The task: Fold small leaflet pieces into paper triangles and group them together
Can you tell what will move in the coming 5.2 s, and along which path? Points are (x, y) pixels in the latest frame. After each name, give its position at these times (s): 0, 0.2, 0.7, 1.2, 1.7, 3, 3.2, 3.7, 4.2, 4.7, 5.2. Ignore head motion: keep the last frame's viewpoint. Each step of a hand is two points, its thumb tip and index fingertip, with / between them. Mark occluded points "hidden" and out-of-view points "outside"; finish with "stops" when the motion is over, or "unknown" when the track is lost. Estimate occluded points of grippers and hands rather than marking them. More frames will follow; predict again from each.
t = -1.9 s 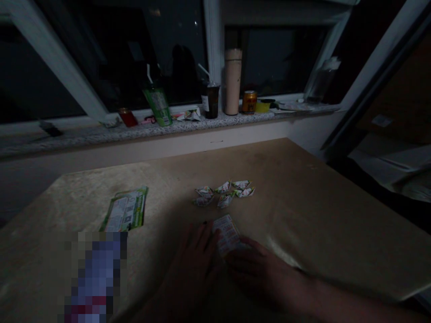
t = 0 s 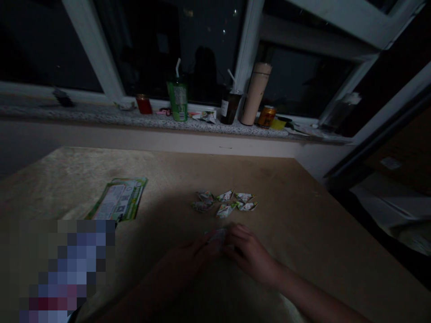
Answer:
left hand: (197, 256)/(220, 241) (202, 278)/(229, 254) (203, 306)/(220, 256) (212, 299)/(218, 249) (215, 301)/(223, 253) (209, 296)/(217, 245) (209, 298)/(219, 245) (210, 299)/(221, 246) (213, 298)/(222, 246) (220, 304)/(218, 254) (202, 299)/(211, 258)
right hand: (223, 248)/(224, 251) (222, 234)/(223, 245) (221, 233)/(214, 232) (222, 233)/(217, 234) (222, 233)/(218, 237) (223, 234)/(219, 228) (224, 234)/(221, 227) (223, 231)/(222, 230) (230, 266)/(220, 251) (227, 272)/(221, 248) (225, 269)/(220, 247)

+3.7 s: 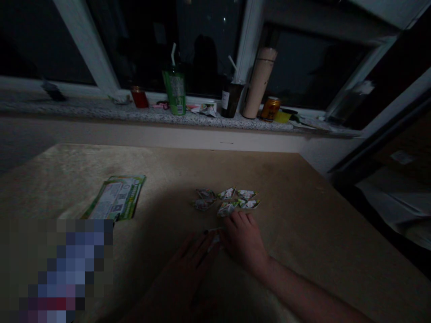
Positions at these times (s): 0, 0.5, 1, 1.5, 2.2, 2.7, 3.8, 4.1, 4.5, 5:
left hand: (211, 300)/(222, 246) (214, 300)/(223, 246) (222, 305)/(219, 253) (203, 300)/(212, 258) (205, 296)/(216, 254) (202, 290)/(218, 255) (211, 314)/(217, 254) (207, 315)/(215, 256) (200, 320)/(209, 255) (202, 263)/(209, 237)
right hand: (224, 230)/(223, 228) (232, 267)/(221, 251) (228, 272)/(222, 248) (226, 270)/(221, 247) (226, 268)/(217, 252) (229, 264)/(218, 251) (238, 252)/(231, 250) (237, 254)/(225, 250) (236, 250)/(227, 251) (230, 247)/(225, 247)

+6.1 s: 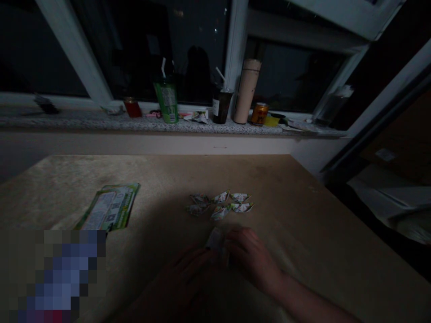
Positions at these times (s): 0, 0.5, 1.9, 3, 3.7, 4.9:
small printed leaflet piece: (217, 246) (218, 249) (212, 247) (206, 242) stops
left hand: (193, 284)/(221, 264) (199, 281)/(214, 256) (201, 319)/(213, 259) (208, 318)/(214, 255) (201, 321)/(215, 257) (201, 316)/(214, 259)
right hand: (229, 248)/(222, 246) (234, 251)/(227, 251) (226, 273)/(219, 251) (215, 240)/(220, 243) (217, 238)/(219, 240) (215, 238)/(217, 238)

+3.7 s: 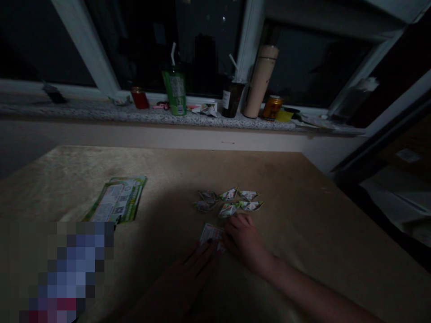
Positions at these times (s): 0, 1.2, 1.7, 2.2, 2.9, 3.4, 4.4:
left hand: (208, 317)/(223, 255) (208, 312)/(221, 256) (208, 312)/(223, 255) (207, 309)/(221, 256) (208, 304)/(223, 252) (206, 298)/(223, 252) (202, 298)/(220, 255)
right hand: (223, 235)/(226, 237) (222, 235)/(224, 235) (221, 239)/(225, 233) (218, 250)/(229, 237) (225, 245)/(229, 237) (229, 242)/(230, 234) (236, 241)/(233, 237)

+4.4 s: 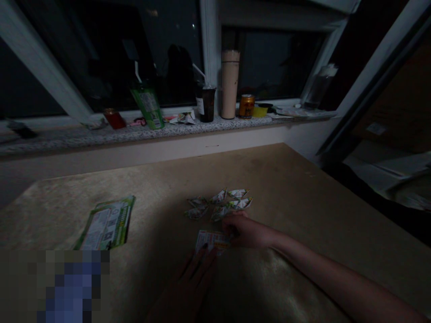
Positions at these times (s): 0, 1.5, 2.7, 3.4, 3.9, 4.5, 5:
small printed leaflet piece: (211, 242) (207, 241) (207, 246) (220, 249) (217, 251) (215, 253) (214, 258)
left hand: (207, 307)/(220, 260) (201, 275)/(212, 253) (191, 264)/(199, 252) (209, 305)/(225, 261) (209, 301)/(224, 259) (210, 292)/(217, 251) (209, 293)/(216, 252)
right hand: (232, 242)/(229, 239) (218, 257)/(211, 249) (224, 242)/(218, 242) (222, 238)/(216, 240) (220, 243)/(218, 241) (215, 252)/(207, 246) (222, 273)/(209, 264)

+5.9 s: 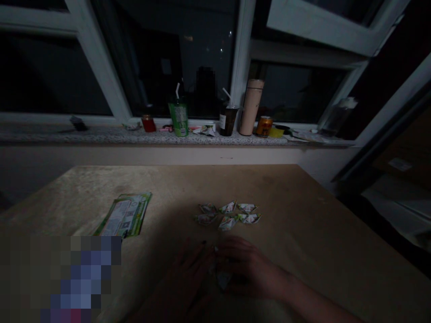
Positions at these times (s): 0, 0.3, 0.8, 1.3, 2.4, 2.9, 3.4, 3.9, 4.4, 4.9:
left hand: (204, 291)/(220, 256) (205, 291)/(219, 260) (207, 294)/(219, 264) (206, 313)/(225, 264) outside/(226, 267) outside/(227, 271) outside/(227, 266) outside/(227, 267) outside/(227, 266) unknown
right hand: (226, 293)/(214, 274) (224, 290)/(210, 270) (223, 291)/(214, 272) (225, 291)/(216, 265) (227, 272)/(219, 255) (219, 274)/(215, 253) (228, 273)/(222, 264) (234, 288)/(224, 271) (236, 281)/(229, 276) (235, 284)/(225, 266)

